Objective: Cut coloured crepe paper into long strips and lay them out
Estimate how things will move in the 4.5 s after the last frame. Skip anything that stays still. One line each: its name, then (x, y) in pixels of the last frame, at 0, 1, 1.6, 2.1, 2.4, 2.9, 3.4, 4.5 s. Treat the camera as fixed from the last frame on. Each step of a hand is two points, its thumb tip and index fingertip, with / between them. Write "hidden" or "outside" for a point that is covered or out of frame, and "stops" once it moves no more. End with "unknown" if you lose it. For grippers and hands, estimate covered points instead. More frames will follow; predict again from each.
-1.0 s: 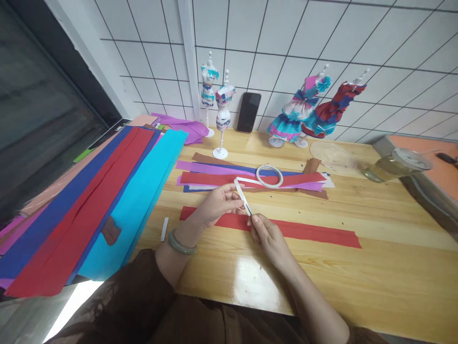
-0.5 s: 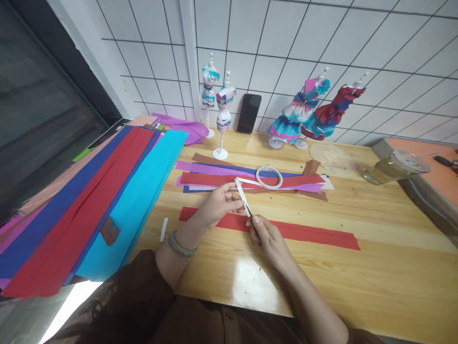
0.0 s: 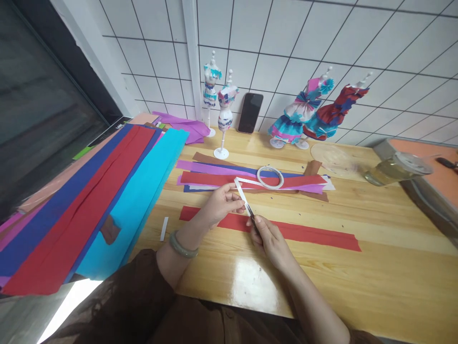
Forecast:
small black thread snips: (253, 218) (259, 223) (255, 225) (265, 221) (256, 223) (254, 225) (256, 223) (254, 220)
left hand: (248, 203)/(244, 187) (245, 198)/(241, 181) (244, 197)/(241, 179) (248, 202)/(245, 186) (246, 200)/(244, 185) (248, 203)/(247, 187) (250, 207)/(248, 189) (254, 213)/(251, 194)
right hand: (256, 216)/(249, 227) (260, 214)/(249, 222) (256, 215)/(247, 225) (268, 211)/(256, 217) (259, 215)/(250, 226) stops

